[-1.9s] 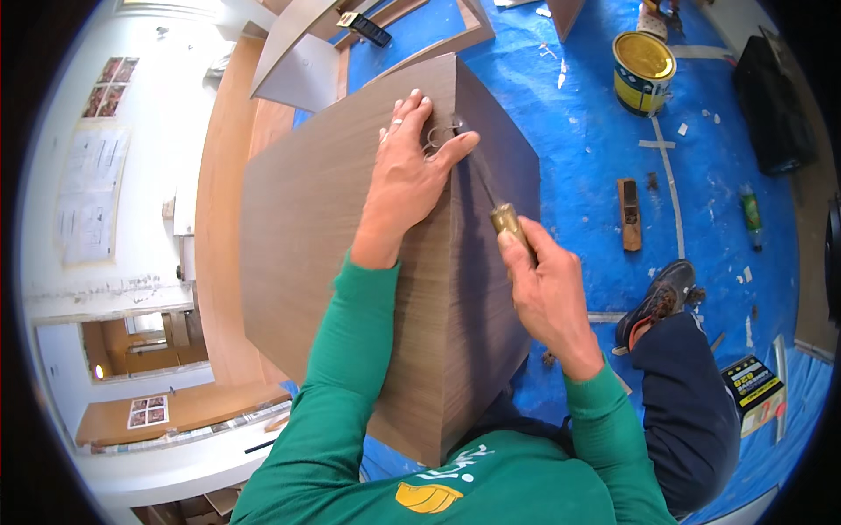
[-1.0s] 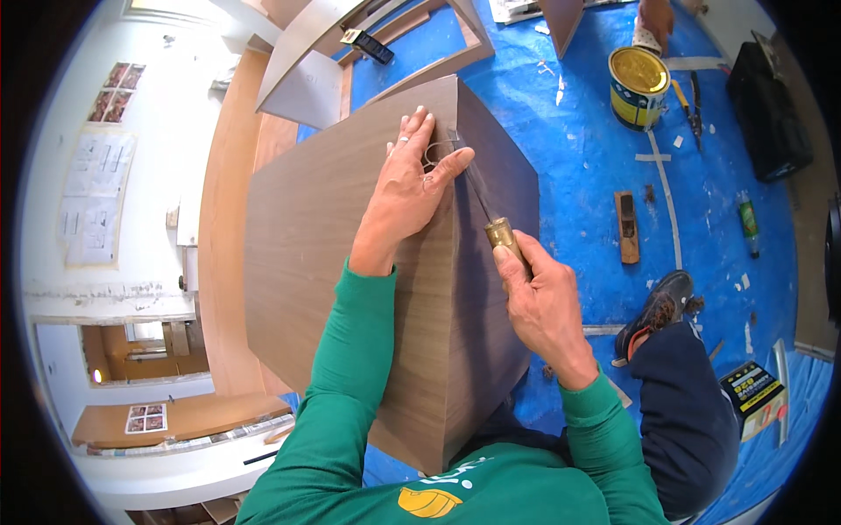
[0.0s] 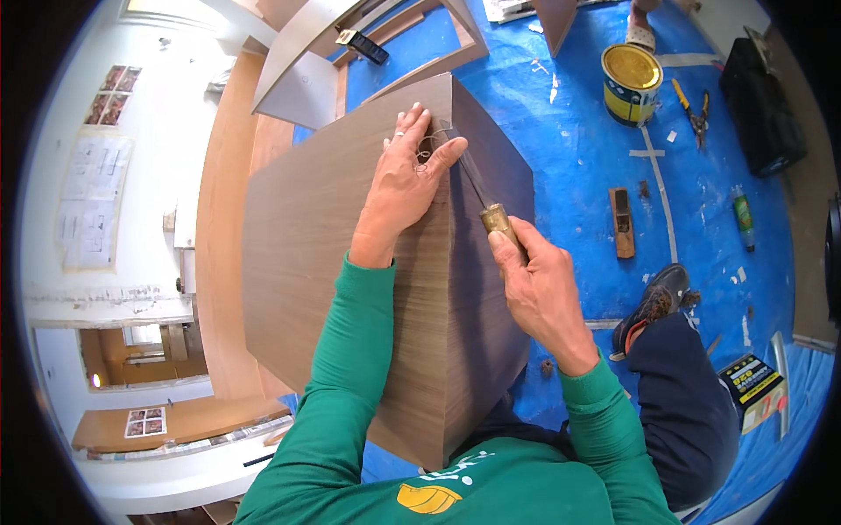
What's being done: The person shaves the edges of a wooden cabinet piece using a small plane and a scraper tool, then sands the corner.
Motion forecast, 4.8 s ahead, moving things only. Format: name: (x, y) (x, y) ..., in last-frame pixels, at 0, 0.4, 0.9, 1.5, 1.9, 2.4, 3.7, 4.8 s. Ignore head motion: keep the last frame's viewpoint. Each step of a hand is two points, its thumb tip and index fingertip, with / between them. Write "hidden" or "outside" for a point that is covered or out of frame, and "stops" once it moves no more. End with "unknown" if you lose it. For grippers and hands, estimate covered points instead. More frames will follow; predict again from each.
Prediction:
wooden-handled chisel scraper: (489, 207) (497, 204) (610, 254) (567, 235) (565, 223) (608, 201) (633, 224) (519, 256)
left hand: (463, 146)/(425, 114) (473, 146)/(430, 110) (452, 126)/(423, 100) (454, 117)/(431, 87) (462, 126)/(438, 74) (437, 105)/(432, 78) (438, 116)/(428, 78) (465, 172)/(457, 135)
right hand: (497, 236)/(502, 231) (503, 234)/(503, 232) (588, 263)/(574, 267) (564, 250)/(555, 252) (572, 242)/(565, 248) (593, 220)/(584, 226) (614, 242)/(606, 253) (533, 266)/(543, 246)

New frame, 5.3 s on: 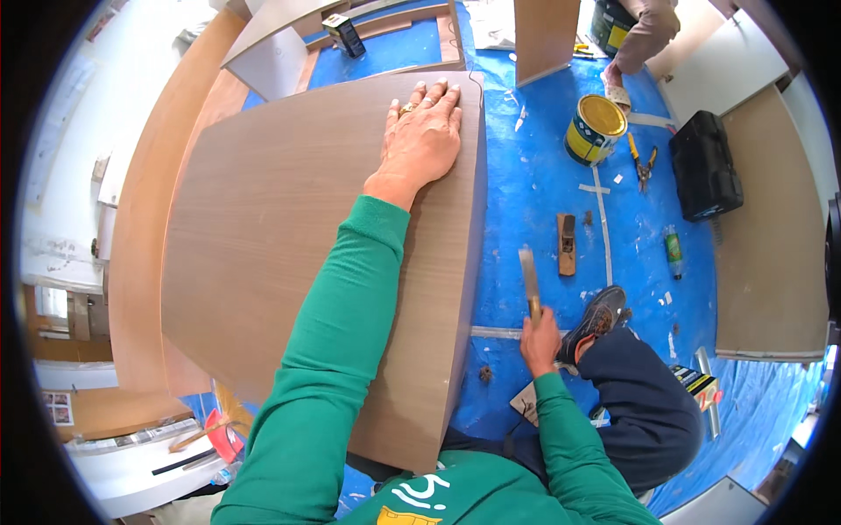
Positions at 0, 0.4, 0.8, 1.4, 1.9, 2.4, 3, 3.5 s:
wooden-handled chisel scraper: (532, 291) (531, 309) (522, 313) stops
small wooden hand plane: (566, 244) (566, 244) (566, 244) (560, 202) (498, 72) (498, 109) (497, 96) (495, 96)
left hand: (457, 114)/(456, 89) (472, 110)/(479, 95) (478, 104)/(483, 97) (459, 97)/(456, 76) (470, 96)/(469, 77) stops
right hand: (527, 319)/(541, 307) (522, 336)/(534, 330) (552, 278)/(580, 272) (545, 218)/(554, 224) (507, 63)/(487, 78) (503, 98)/(483, 114) (498, 90)/(485, 104) (497, 93)/(485, 107)

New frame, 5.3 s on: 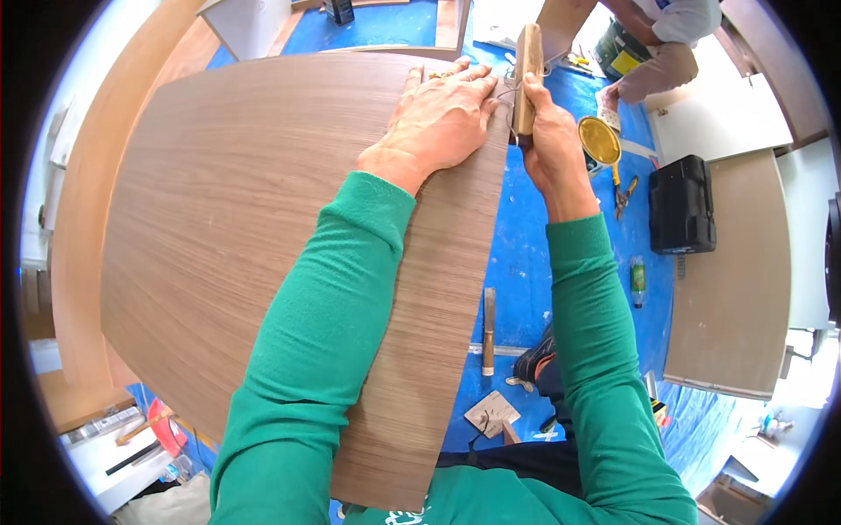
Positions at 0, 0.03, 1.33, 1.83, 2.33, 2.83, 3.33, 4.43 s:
small wooden hand plane: (527, 83) (526, 82) (590, 122) (523, 83) (518, 83) (523, 88) (523, 95) (513, 138)
left hand: (492, 100)/(492, 74) (494, 100)/(495, 73) (473, 86)/(476, 66) unknown
right hand: (531, 76)/(507, 84) (531, 75)/(508, 83) (525, 112)/(494, 126) (532, 72)/(513, 75) (532, 75)/(517, 74) (539, 77)/(518, 81) (536, 88)/(520, 87) (537, 133)/(514, 128)

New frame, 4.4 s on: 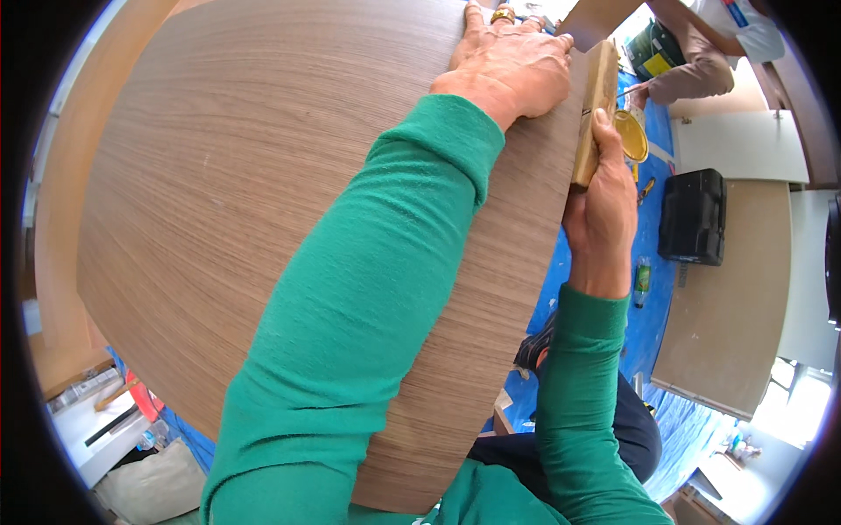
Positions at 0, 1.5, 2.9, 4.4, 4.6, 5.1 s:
small wooden hand plane: (595, 113) (547, 280) stops
metal file with dark green handle: hidden (607, 372) (607, 372) (560, 387) (621, 368) (782, 160)
left hand: (568, 57)/(555, 34) (559, 61)/(551, 57) (524, 107)/(501, 42) (522, 121)/(516, 73) (528, 150)/(512, 81) (542, 163)/(528, 91)
right hand: (606, 115)/(577, 104) (527, 287)/(537, 297) (568, 58)/(560, 50) (541, 397)/(544, 396) (591, 385)/(591, 384) (718, 120)/(707, 118)

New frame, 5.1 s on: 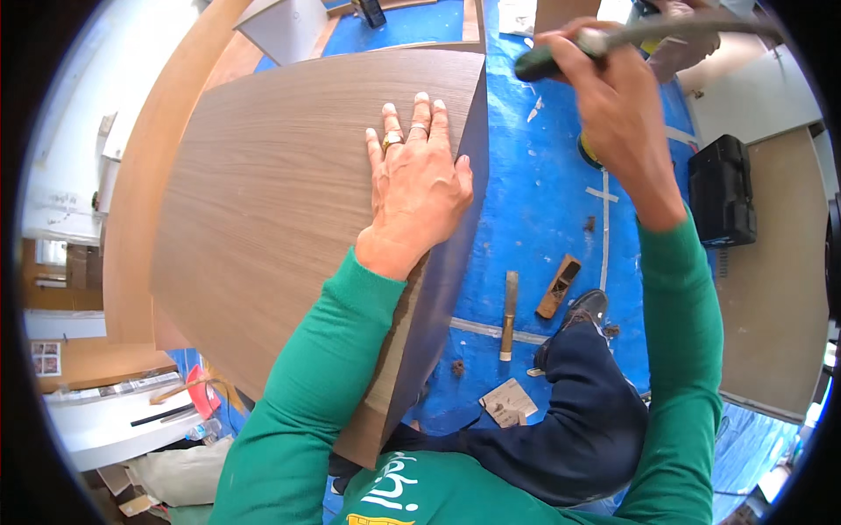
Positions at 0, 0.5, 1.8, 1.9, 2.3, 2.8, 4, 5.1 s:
metal file with dark green handle: (644, 33) (485, 18) (509, 38) (509, 43) (508, 57) (643, 258) (604, 365) hidden
left hand: (458, 158)/(431, 106) (454, 160)/(429, 107) (450, 158)/(425, 102) (451, 156)/(426, 102) (457, 156)/(426, 101) (455, 107)/(411, 62) (453, 73)/(441, 47) (397, 356)/(406, 299)
right hand: (565, 46)/(570, 52) outside/(493, 4) (466, 48)/(480, 52) (467, 52)/(481, 56) (472, 71)/(490, 75) (626, 292)/(632, 286) (563, 404)/(568, 408) (643, 335)/(657, 334)

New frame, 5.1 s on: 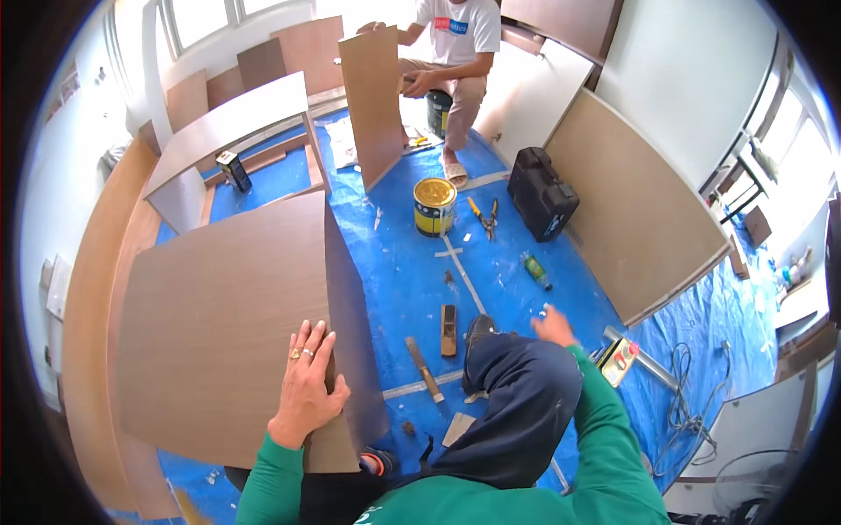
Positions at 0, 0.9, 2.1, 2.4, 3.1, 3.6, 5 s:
wooden-handled chisel scraper: (423, 369) (423, 369) (423, 369) (423, 369) (416, 366) (423, 341) hidden
wooden sanding block with dark sandpaper: hidden hidden (425, 191) (389, 277) (314, 337) (247, 325) (240, 315)
left hand: (332, 382)/(321, 336) (277, 350)/(264, 318) (310, 269)/(279, 253) (390, 249)/(385, 256) (285, 292)/(333, 291) (206, 287)/(268, 276) (219, 268)/(257, 268)
right hand: (526, 320)/(538, 312) (418, 170)/(432, 139) (442, 201)/(440, 198) (407, 311)/(417, 284) (421, 389)/(433, 382) (421, 359)/(432, 354) (422, 337)/(448, 329)

